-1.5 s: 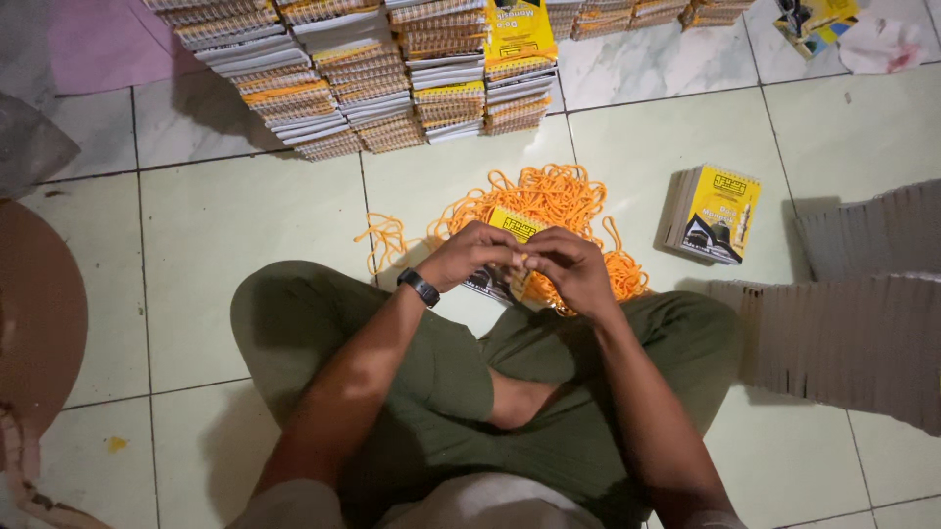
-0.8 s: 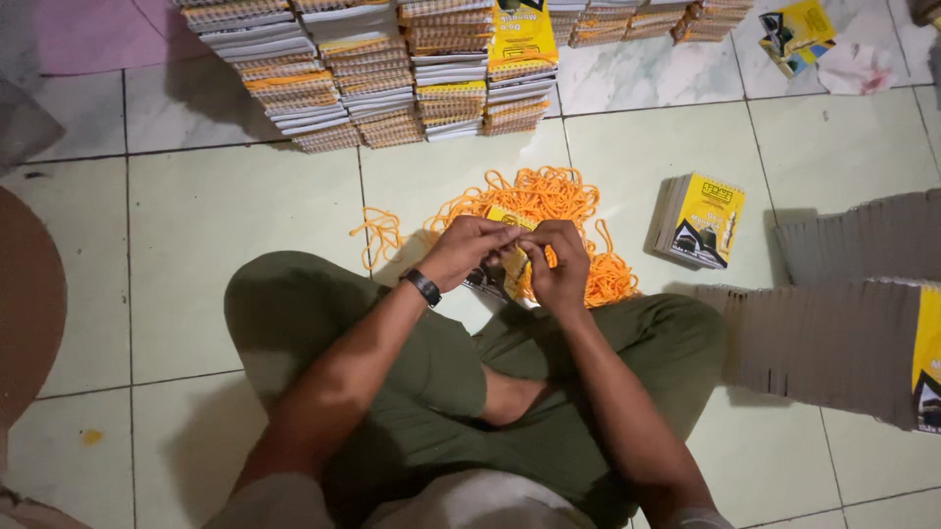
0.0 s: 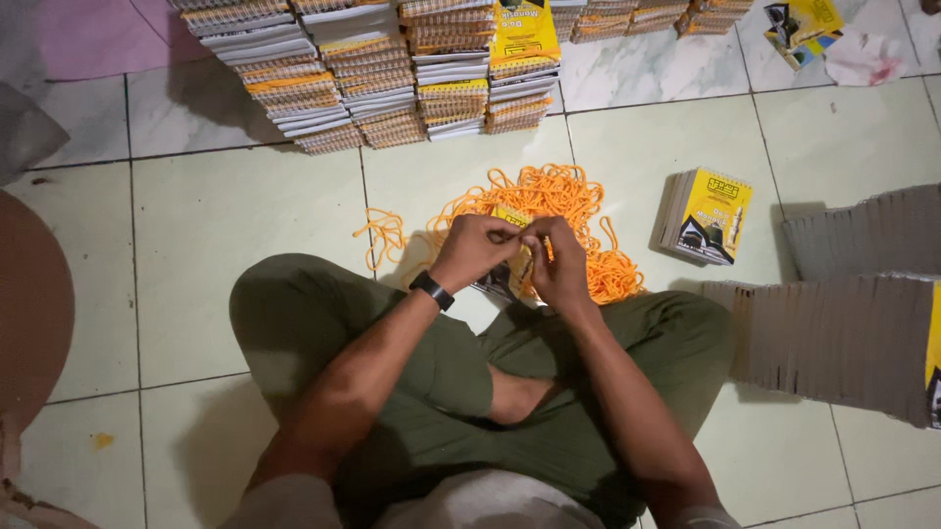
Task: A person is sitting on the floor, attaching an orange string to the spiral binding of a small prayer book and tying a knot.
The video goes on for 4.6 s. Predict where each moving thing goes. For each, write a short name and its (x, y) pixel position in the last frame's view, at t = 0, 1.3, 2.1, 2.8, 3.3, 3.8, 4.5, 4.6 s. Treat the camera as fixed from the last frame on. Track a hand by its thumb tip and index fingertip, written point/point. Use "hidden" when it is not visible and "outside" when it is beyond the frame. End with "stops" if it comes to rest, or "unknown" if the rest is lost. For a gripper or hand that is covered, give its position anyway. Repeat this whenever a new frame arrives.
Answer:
left hand: (525, 238)/(525, 232) (517, 234)/(522, 222) (522, 228)/(516, 231) (516, 236)/(503, 238) (514, 232)/(507, 238) (515, 227)/(510, 235) (516, 226)/(517, 229) (516, 226)/(518, 226)

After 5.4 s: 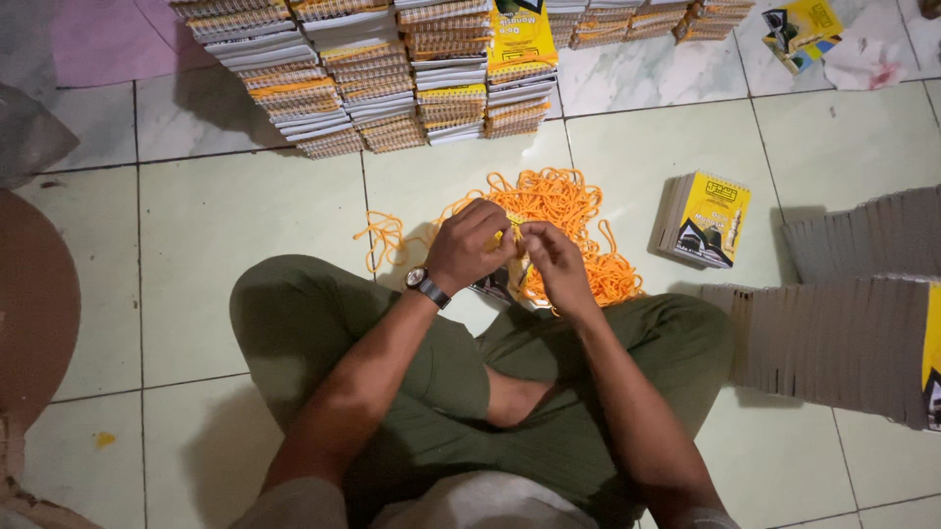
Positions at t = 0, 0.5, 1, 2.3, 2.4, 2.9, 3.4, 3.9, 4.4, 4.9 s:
yellow spiral prayer book: (504, 270) (504, 270) (504, 270) (518, 284) (511, 283) (365, 200) (484, 489) (441, 288) (526, 431) (512, 348)
orange string: (518, 238) (524, 241) (528, 254) (605, 332) (604, 329) (578, 207) (571, 337) (527, 237) (561, 376) (512, 289)
left hand: (511, 229)/(506, 232) (521, 241)/(525, 233) (522, 249)/(516, 249) (524, 255)/(525, 241) (515, 244)/(506, 258) (332, 157)/(344, 151) (518, 429)/(538, 410) (422, 238)/(429, 238) (533, 362)/(553, 354) (484, 292)/(493, 284)
right hand: (529, 238)/(519, 233) (533, 234)/(526, 248) (530, 235)/(528, 246) (805, 358)/(745, 347) (789, 353)/(741, 339) (793, 253)/(795, 250) (605, 164)/(596, 171) (696, 187)/(650, 208) (558, 258)/(542, 264) (534, 297)/(533, 287)

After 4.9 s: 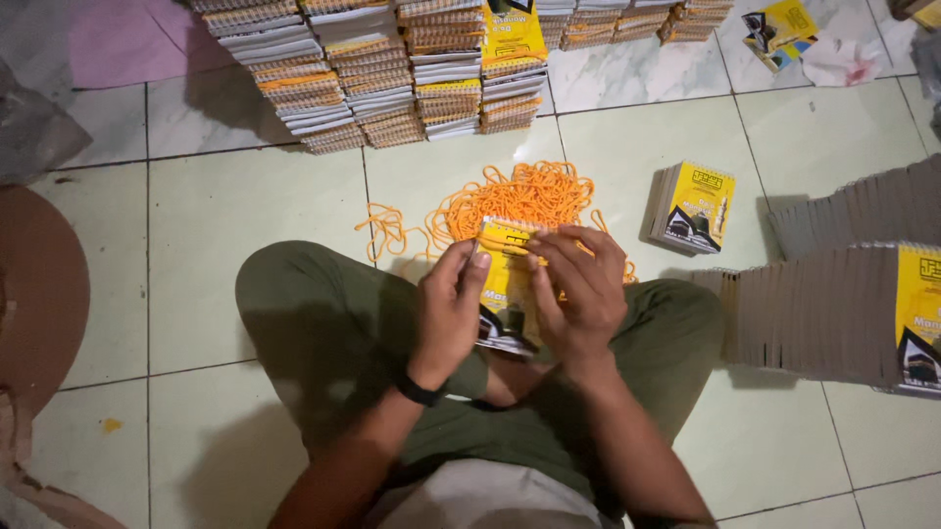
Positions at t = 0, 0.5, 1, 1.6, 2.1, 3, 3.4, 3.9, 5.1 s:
yellow spiral prayer book: (509, 287) (506, 295) (512, 287) (508, 286) (499, 292) (500, 299) (498, 235) (513, 239) (517, 18)
orange string: (509, 248) (515, 258) (519, 256) (516, 258) (501, 263) (509, 258) (493, 178) (553, 218) hidden
yellow spiral prayer book: (698, 207) (698, 207) (698, 207) (698, 207) (698, 207) (698, 207) (698, 207) (698, 207) (692, 189)
left hand: (482, 258)/(491, 253) (507, 264)/(520, 241) (501, 259)/(515, 253) (495, 261)/(509, 258) (484, 261)/(496, 261) (499, 262)/(506, 257) (477, 179)/(467, 154) (499, 206)/(514, 190) (487, 189)/(487, 185)
right hand: (529, 255)/(528, 246) (522, 261)/(524, 250) (524, 259)/(522, 249) (524, 257)/(523, 258) (504, 265)/(506, 260) (525, 252)/(532, 240) (518, 263)/(534, 222) (539, 216)/(536, 178) (639, 239)/(677, 187)

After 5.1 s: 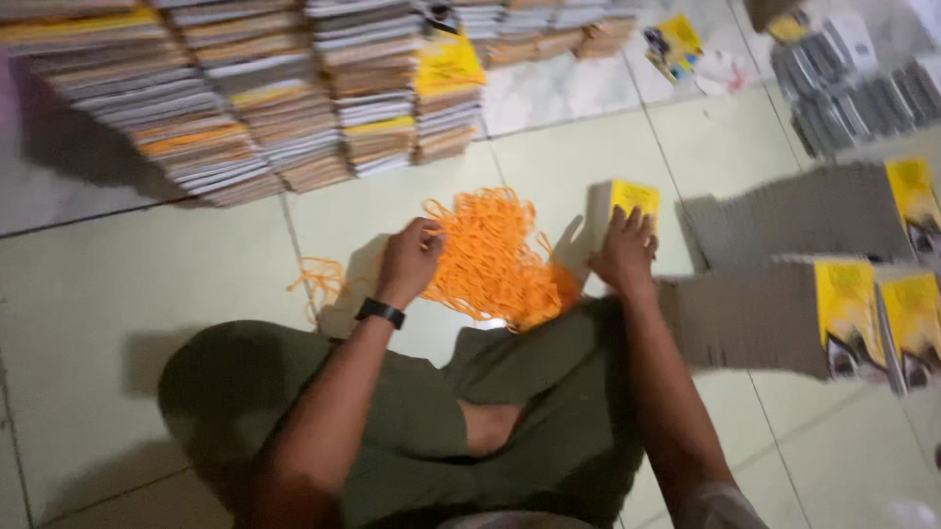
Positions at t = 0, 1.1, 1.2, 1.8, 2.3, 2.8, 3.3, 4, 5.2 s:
yellow spiral prayer book: (634, 213) (422, 242) (416, 235) (441, 270) (461, 286) (474, 301) (454, 276) (457, 277) (464, 282)
orange string: hidden hidden hidden hidden (527, 219) (502, 239) (493, 241) (523, 228) (497, 241)
left hand: (441, 236)/(439, 231) (396, 231)/(382, 221) (394, 215)/(383, 208) (419, 234)/(412, 223) (455, 247)/(450, 233) (479, 261)/(492, 253) (446, 230)/(470, 212) (460, 236)/(460, 228) (483, 250)/(475, 226)
right hand: (591, 263)/(619, 211) (510, 256)/(512, 260) (543, 239)/(545, 233) (535, 234)/(536, 214) (528, 222)/(528, 217) (498, 255)/(500, 247) (491, 242)/(491, 235) (533, 227)/(532, 222) (482, 269)/(497, 208)

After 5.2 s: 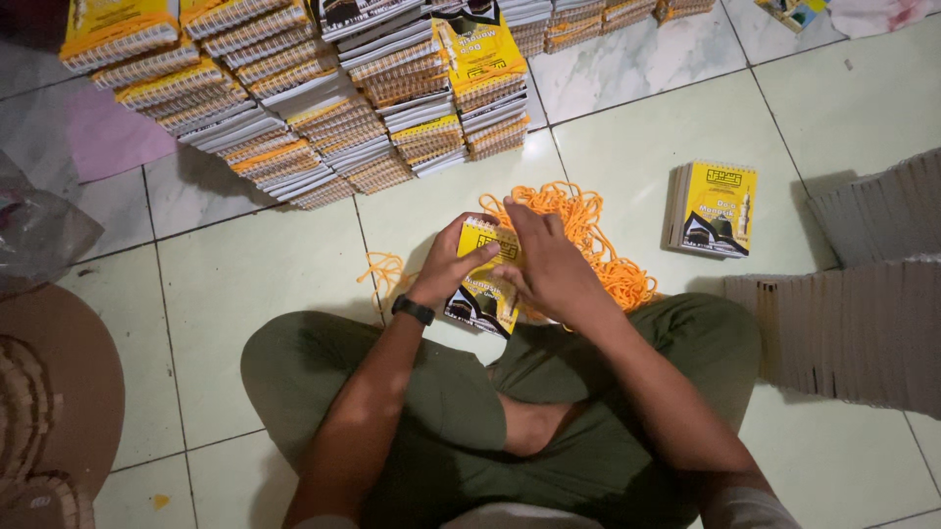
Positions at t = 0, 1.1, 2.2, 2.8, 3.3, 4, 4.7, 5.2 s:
orange string: (507, 235) (488, 223) (495, 246) (486, 228) (471, 211) (460, 213) (498, 256) (502, 268)
left hand: (496, 243)/(495, 218) (457, 212)/(485, 213) (484, 229)/(510, 224) (461, 212)/(479, 213) (426, 200)/(446, 204) (410, 200)/(427, 196) (500, 248)/(503, 271) (512, 267)/(515, 285)
right hand: (490, 264)/(509, 200) (511, 260)/(504, 215) (559, 222)/(539, 197) (512, 245)/(509, 218) (573, 219)/(577, 220) (584, 230)/(595, 234) (511, 252)/(506, 231) (508, 261)/(507, 253)

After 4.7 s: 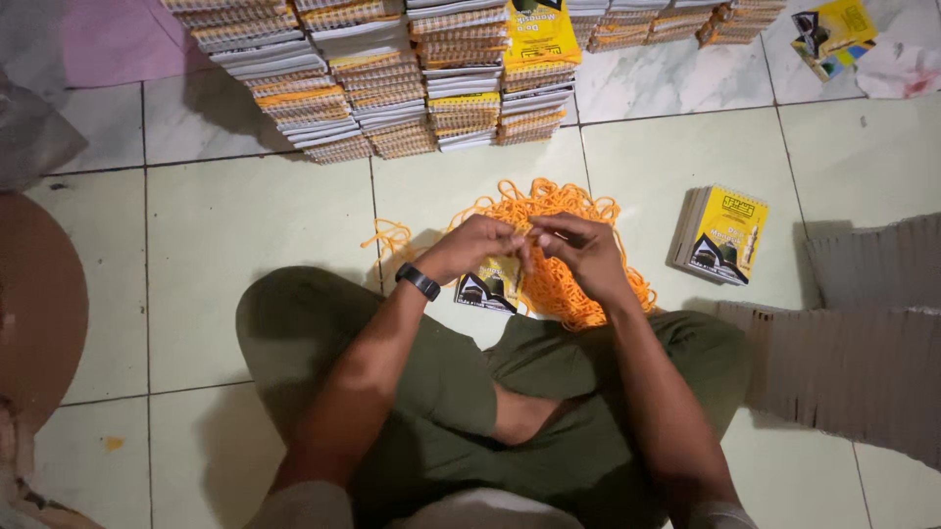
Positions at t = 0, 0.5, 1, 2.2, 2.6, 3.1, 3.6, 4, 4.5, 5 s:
orange string: (525, 242) (525, 256) (522, 265) (525, 247) (524, 247) (520, 248) (525, 240) (524, 239) (526, 241) (520, 232)
left hand: (532, 235)/(530, 258) (540, 256)/(538, 274) (534, 284)/(525, 306) (521, 228)/(531, 233) (520, 238)/(526, 240) (515, 242)/(518, 236) (519, 233)/(529, 226) (516, 233)/(529, 228) (521, 239)/(527, 229) (516, 229)/(515, 221)
right hand: (537, 241)/(535, 219) (530, 250)/(529, 242) (521, 271)/(517, 252) (526, 231)/(529, 228) (532, 234)/(531, 234) (524, 235)/(524, 235) (533, 229)/(533, 227) (531, 231)/(535, 229) (529, 233)/(536, 230) (525, 231)/(528, 227)

